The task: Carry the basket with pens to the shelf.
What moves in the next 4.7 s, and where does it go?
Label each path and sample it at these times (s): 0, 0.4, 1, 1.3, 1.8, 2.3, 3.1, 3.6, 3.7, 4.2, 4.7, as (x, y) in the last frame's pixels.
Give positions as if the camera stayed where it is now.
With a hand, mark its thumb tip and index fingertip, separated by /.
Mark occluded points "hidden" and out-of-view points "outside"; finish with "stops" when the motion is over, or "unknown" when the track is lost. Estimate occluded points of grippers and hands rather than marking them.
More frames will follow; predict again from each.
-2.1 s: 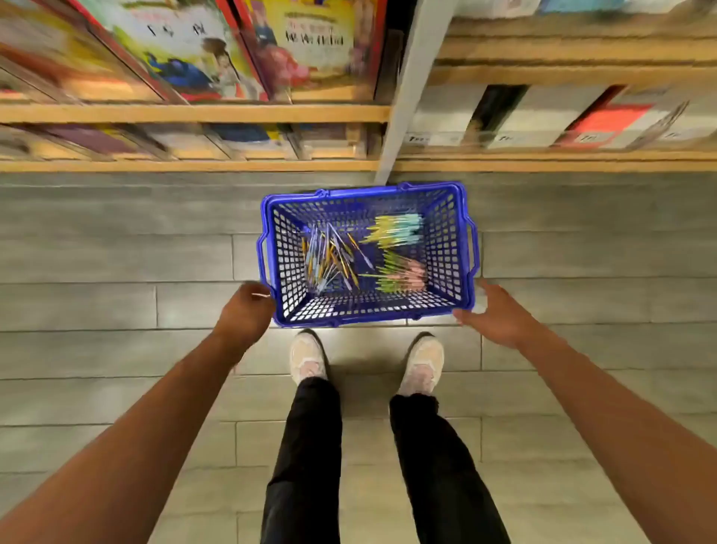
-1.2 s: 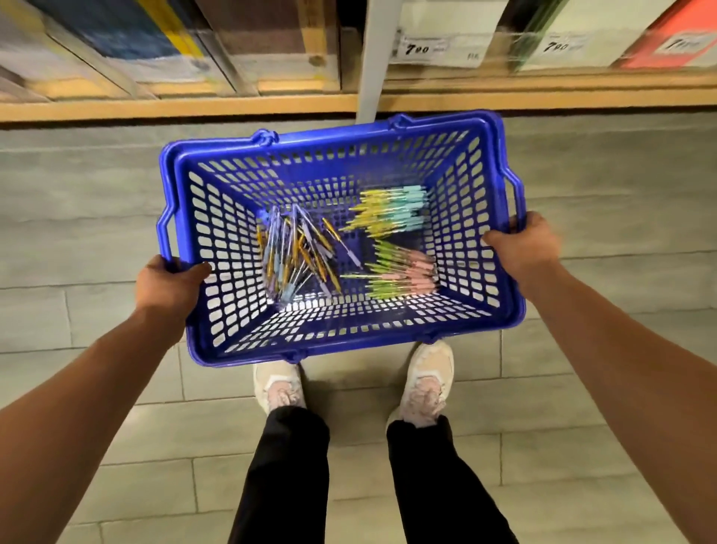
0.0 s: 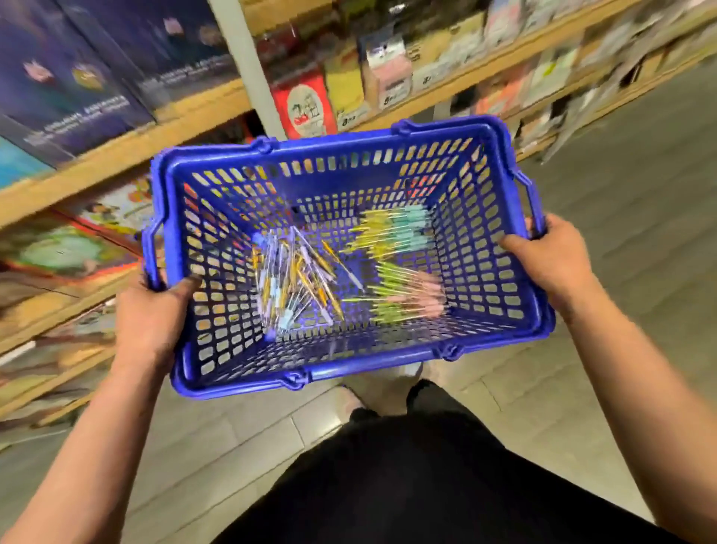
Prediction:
blue plastic shopping basket: (350, 258) (520, 236) outside outside outside outside outside outside outside outside outside
bunch of yellow and green pens: (390, 231) (570, 231) outside outside outside outside outside outside outside outside outside
left hand: (204, 272)/(195, 266) (385, 189)/(371, 187) (683, 118)/(668, 95) outside outside outside outside outside outside outside outside
right hand: (503, 240)/(518, 234) (709, 279)/outside outside outside outside outside outside outside outside outside outside

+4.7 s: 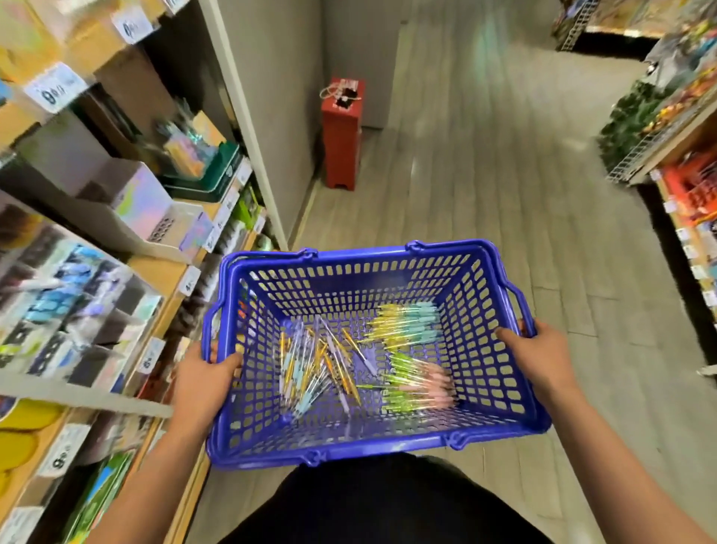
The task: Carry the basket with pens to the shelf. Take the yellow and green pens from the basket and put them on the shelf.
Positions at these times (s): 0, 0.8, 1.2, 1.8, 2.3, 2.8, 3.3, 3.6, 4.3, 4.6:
blue plastic shopping basket: (372, 353) (311, 258) (303, 267) (293, 320) (287, 341) (278, 349) (275, 352) stops
bunch of yellow and green pens: (403, 324) (309, 215) (290, 231) (278, 295) (278, 319) (270, 328) stops
left hand: (240, 355)/(227, 351) (234, 316)/(218, 319) (253, 341)/(241, 345) (261, 385)/(259, 393) (263, 395)/(265, 404) (257, 401)/(261, 411) (251, 403)/(254, 413) (252, 405)/(256, 414) (255, 405)/(250, 421) (263, 377)/(265, 377)
right hand: (497, 328)/(510, 327) (360, 175)/(362, 171) (327, 184)/(327, 180) (304, 254)/(305, 250) (299, 284)/(299, 280) (291, 296)/(292, 292) (289, 301)/(287, 297) (287, 302)/(287, 297) (286, 298)/(289, 290) (283, 309)/(282, 308)

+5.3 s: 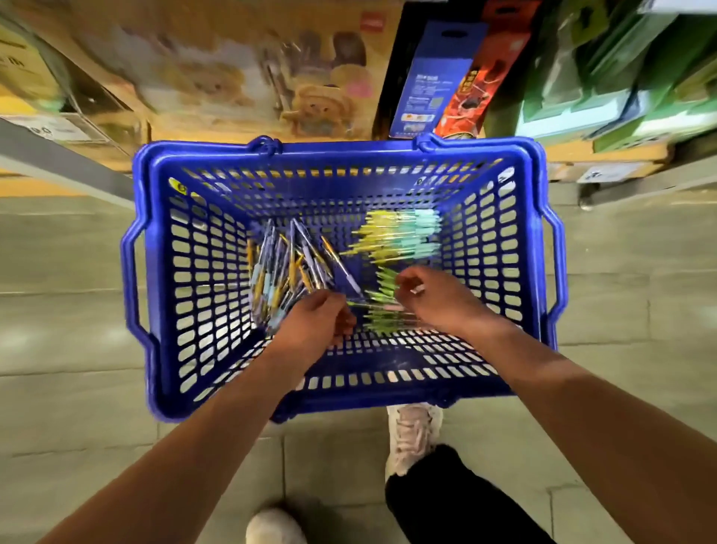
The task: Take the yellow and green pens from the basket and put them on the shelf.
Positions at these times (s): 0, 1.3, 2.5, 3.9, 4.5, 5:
bunch of yellow and green pens: (398, 236) (398, 236) (300, 271) (285, 289) (300, 286) (310, 283)
left hand: (341, 294)/(351, 306) (331, 254)/(339, 259) (302, 242)/(315, 248) (302, 260)/(306, 267) (315, 259)/(320, 260) (313, 245)/(325, 251)
right hand: (394, 289)/(393, 275) (357, 250)/(361, 250) (325, 253)/(329, 256) (403, 263)/(395, 252) (383, 263)/(391, 259) (332, 254)/(332, 256)

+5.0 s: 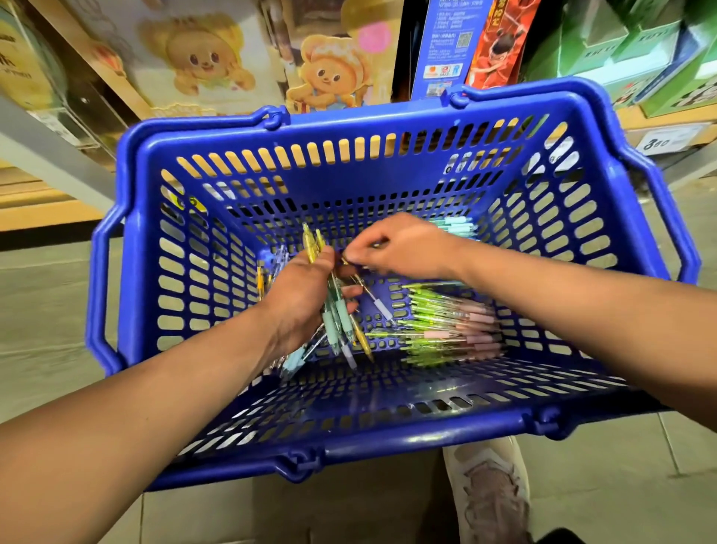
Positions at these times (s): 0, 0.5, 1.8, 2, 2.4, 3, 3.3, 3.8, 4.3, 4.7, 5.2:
bunch of yellow and green pens: (328, 289) (312, 293) (302, 295) (297, 291) (289, 280) (296, 288) (294, 284) (299, 286) (297, 291) (292, 287) (298, 287)
left hand: (329, 248)/(345, 258) (334, 267)/(329, 271) (328, 268)/(325, 274) (312, 261)/(322, 267) (299, 244)/(304, 256) (312, 257)/(309, 264) (305, 249)/(308, 256) (312, 247)/(280, 253) (328, 266)/(309, 276) (308, 261)/(306, 266) (312, 246)/(291, 259)
right hand: (354, 259)/(353, 263) (445, 272)/(444, 280) (423, 263)/(416, 265) (376, 273)/(379, 273) (320, 288)/(318, 288) (404, 267)/(383, 262) (344, 262)/(351, 258) (328, 261)/(320, 250) (426, 273)/(412, 264) (396, 264)/(394, 262) (307, 281)/(307, 277)

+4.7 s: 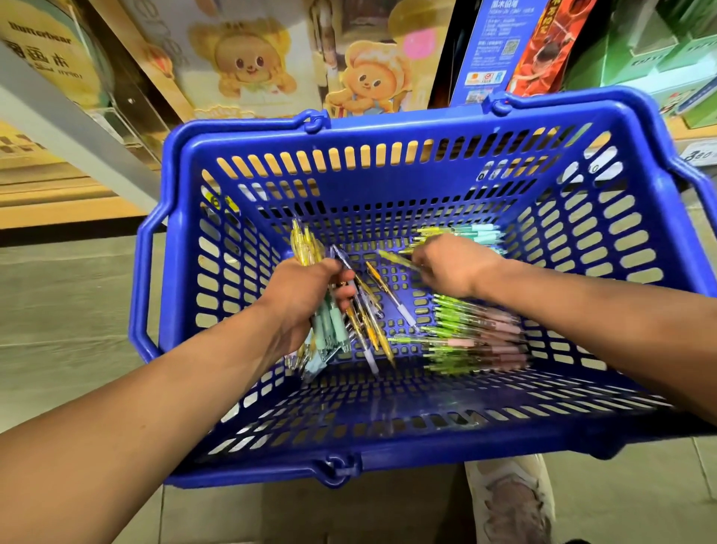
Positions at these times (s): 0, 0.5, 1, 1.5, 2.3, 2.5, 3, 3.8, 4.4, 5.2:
bunch of yellow and green pens: (318, 289) (324, 289) (321, 289) (326, 285) (333, 294) (331, 293) (331, 289) (345, 281) (343, 398) hidden
yellow and green pen: hidden hidden hidden hidden hidden hidden hidden (396, 269) (508, 300) hidden
left hand: (338, 264)/(334, 269) (343, 249)/(318, 261) (346, 257)/(326, 268) (344, 254)/(302, 254) (374, 263)/(314, 255) (367, 255)/(320, 254) (375, 251)/(322, 250) (367, 253)/(366, 254) (445, 254)/(462, 285) unknown
right hand: (422, 269)/(419, 268) (337, 284)/(336, 280) (459, 268)/(439, 261) (426, 260)/(418, 267) (423, 251)/(419, 243) (456, 256)/(439, 239) (458, 262)/(439, 254) (376, 235)/(373, 243) (487, 162)/(458, 211) unknown

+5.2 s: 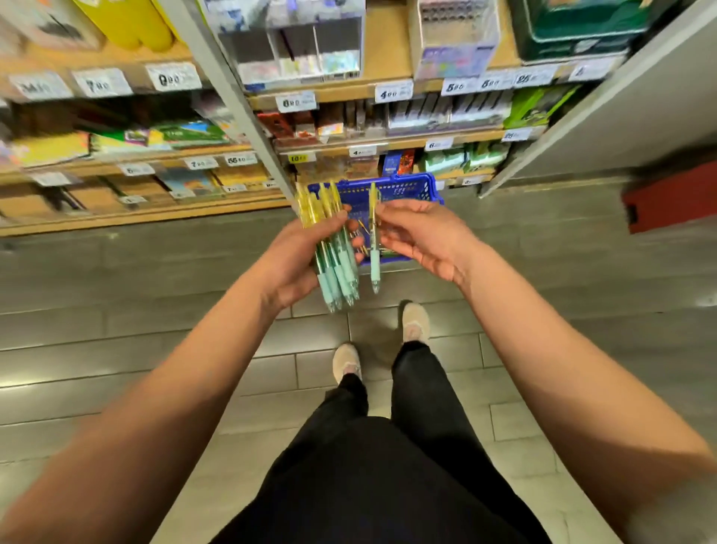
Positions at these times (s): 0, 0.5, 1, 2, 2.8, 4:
bunch of yellow and green pens: (329, 245) (419, 157) (474, 49) outside outside outside
yellow and green pen: (374, 238) (493, 138) (558, 4) outside outside outside
left hand: (345, 221)/(352, 217) (452, 114)/(449, 121) (511, 9)/(495, 20) outside outside outside
right hand: (377, 211)/(375, 209) (489, 105)/(483, 107) outside outside outside outside

